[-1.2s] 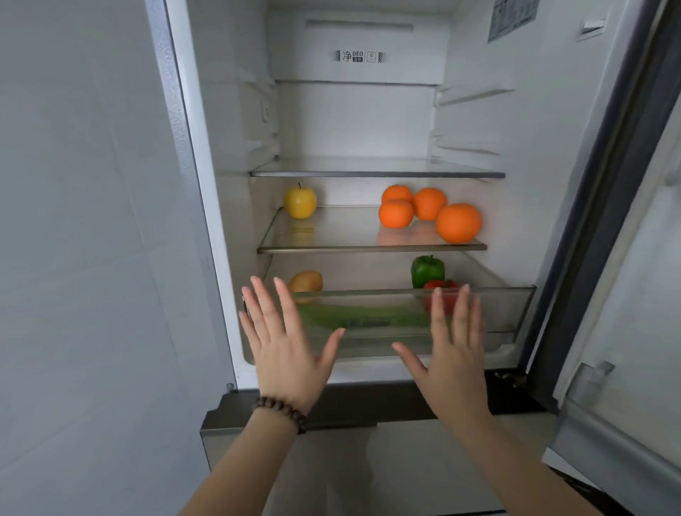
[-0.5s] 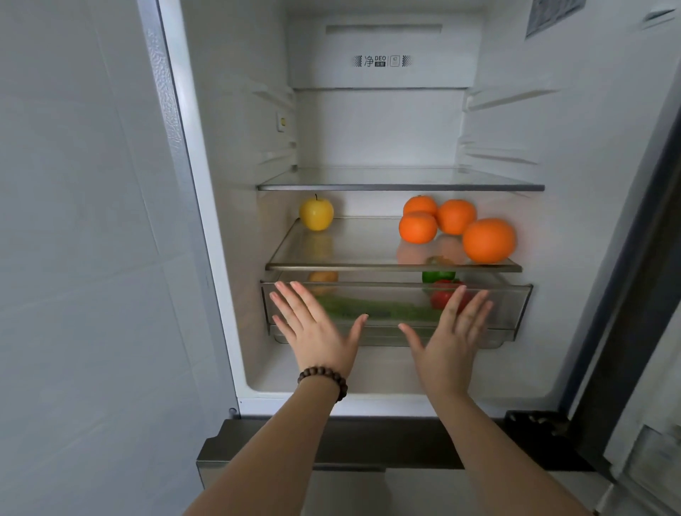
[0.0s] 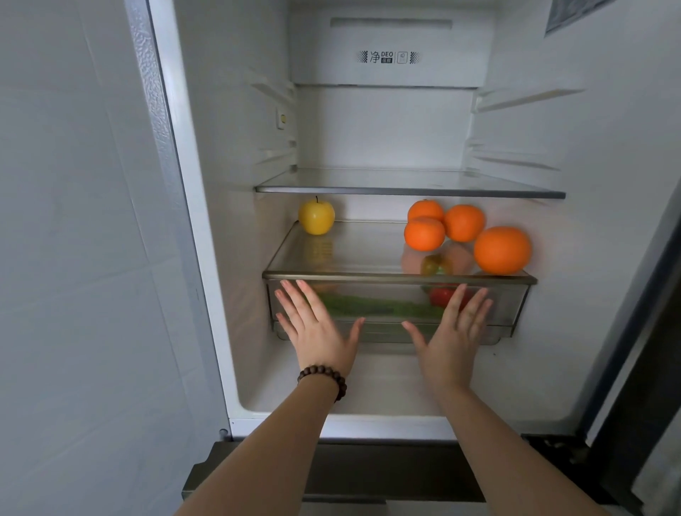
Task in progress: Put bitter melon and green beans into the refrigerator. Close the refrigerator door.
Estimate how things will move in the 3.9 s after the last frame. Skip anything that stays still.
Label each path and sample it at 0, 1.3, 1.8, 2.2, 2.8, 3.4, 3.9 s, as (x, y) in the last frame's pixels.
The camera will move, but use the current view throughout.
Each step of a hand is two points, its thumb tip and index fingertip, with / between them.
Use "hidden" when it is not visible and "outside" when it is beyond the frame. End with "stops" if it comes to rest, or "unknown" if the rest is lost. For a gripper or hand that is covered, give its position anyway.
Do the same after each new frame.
clear plastic crisper drawer: (394, 311) (368, 318) (368, 318) (368, 318) (368, 318) (368, 318) hidden
upper refrigerator door: (662, 447) (662, 447) hidden hidden hidden outside (364, 272)
left hand: (364, 316)/(298, 282) outside/(459, 413) outside outside outside outside outside
right hand: (403, 319)/(464, 286) outside unknown

